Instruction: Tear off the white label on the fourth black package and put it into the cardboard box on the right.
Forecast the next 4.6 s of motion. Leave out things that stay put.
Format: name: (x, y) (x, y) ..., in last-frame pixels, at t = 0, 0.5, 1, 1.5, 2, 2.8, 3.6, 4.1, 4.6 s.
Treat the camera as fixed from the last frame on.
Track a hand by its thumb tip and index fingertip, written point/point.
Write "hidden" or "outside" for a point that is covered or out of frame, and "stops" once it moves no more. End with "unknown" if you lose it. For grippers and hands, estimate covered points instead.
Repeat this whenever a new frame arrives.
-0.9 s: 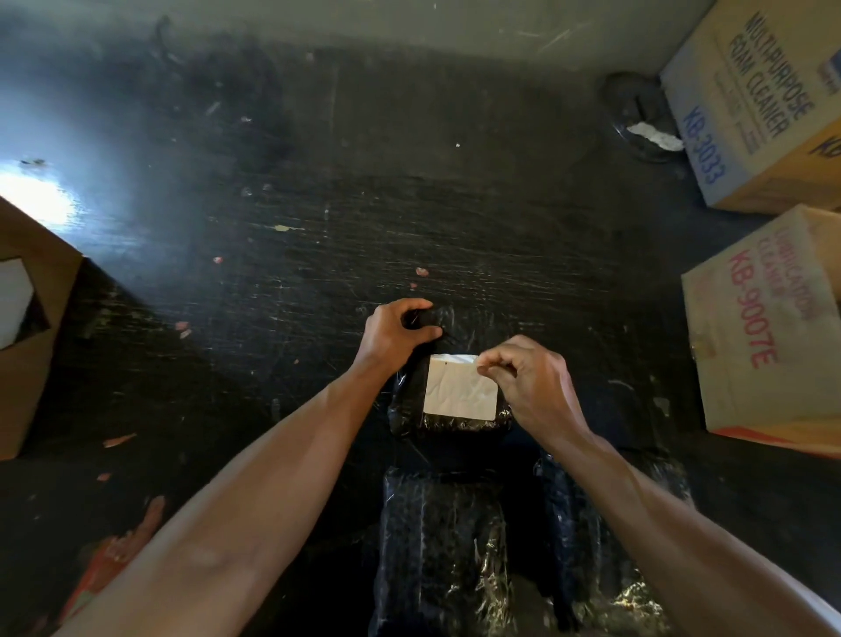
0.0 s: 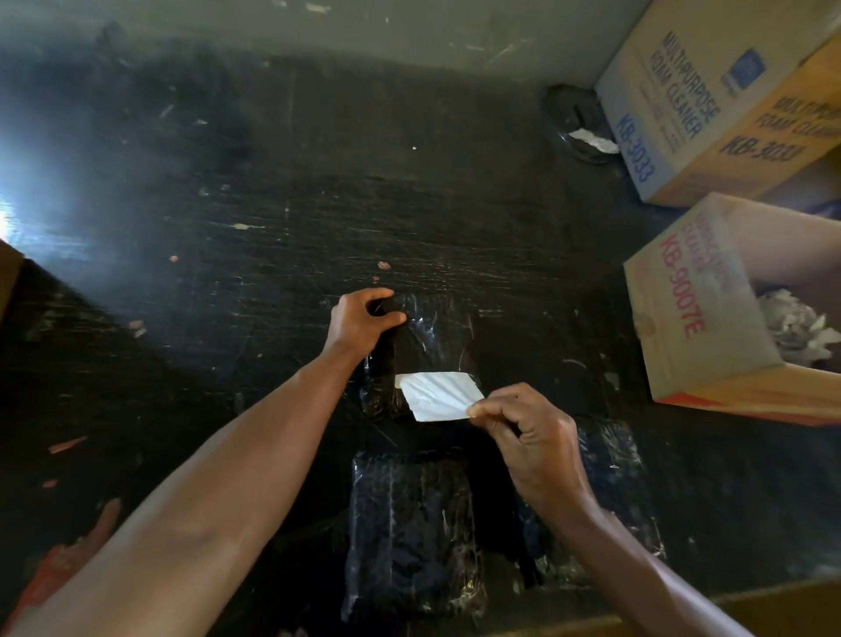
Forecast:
white paper label: (440, 395) (492, 402) (727, 321) outside (816, 333) (775, 333) (766, 333) (772, 330) (776, 332)
left hand: (402, 316)/(388, 290) (403, 316)/(389, 290) (410, 308)/(393, 286) (704, 319)/(686, 288) outside/(806, 298) outside/(789, 290) (824, 355)/(768, 307) (820, 358)/(766, 318) (822, 361)/(770, 319)
right hand: (481, 418)/(472, 412) (564, 426)/(554, 421) (802, 327)/(808, 294) outside outside (795, 318)/(824, 304) (798, 330)/(811, 307) (795, 323)/(801, 315) (786, 325)/(804, 326)

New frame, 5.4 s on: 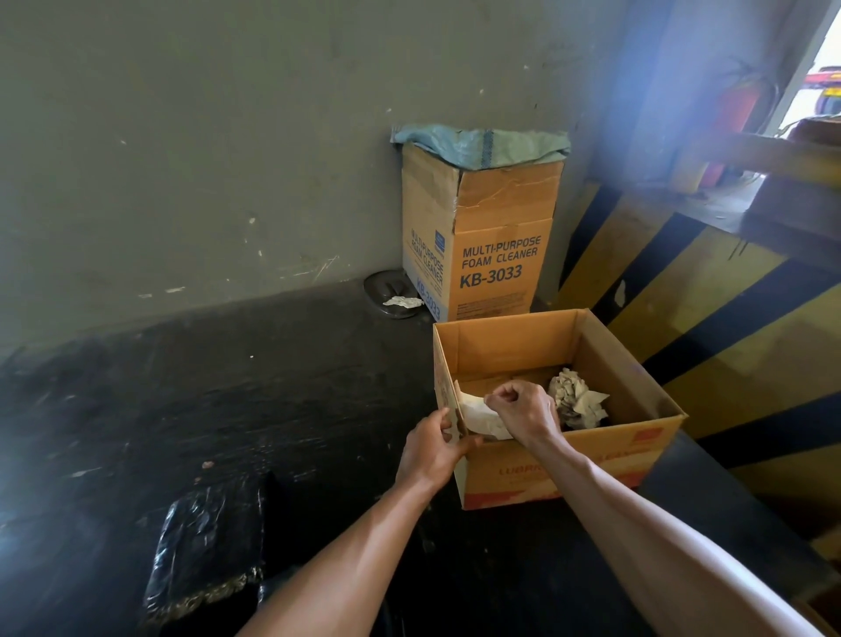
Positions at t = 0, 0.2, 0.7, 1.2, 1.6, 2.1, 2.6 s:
black plastic-wrapped package: (208, 545) (208, 545) (208, 545) (229, 534) (226, 536) (168, 628) outside
left hand: (485, 437)/(452, 406) (454, 430)/(424, 400) (288, 463)/(262, 442) (167, 588)/(166, 551) (164, 593)/(159, 551) outside outside
right hand: (486, 397)/(490, 404) (481, 403)/(499, 395) (373, 423)/(399, 401) (212, 561)/(264, 513) (207, 575)/(241, 541) outside outside

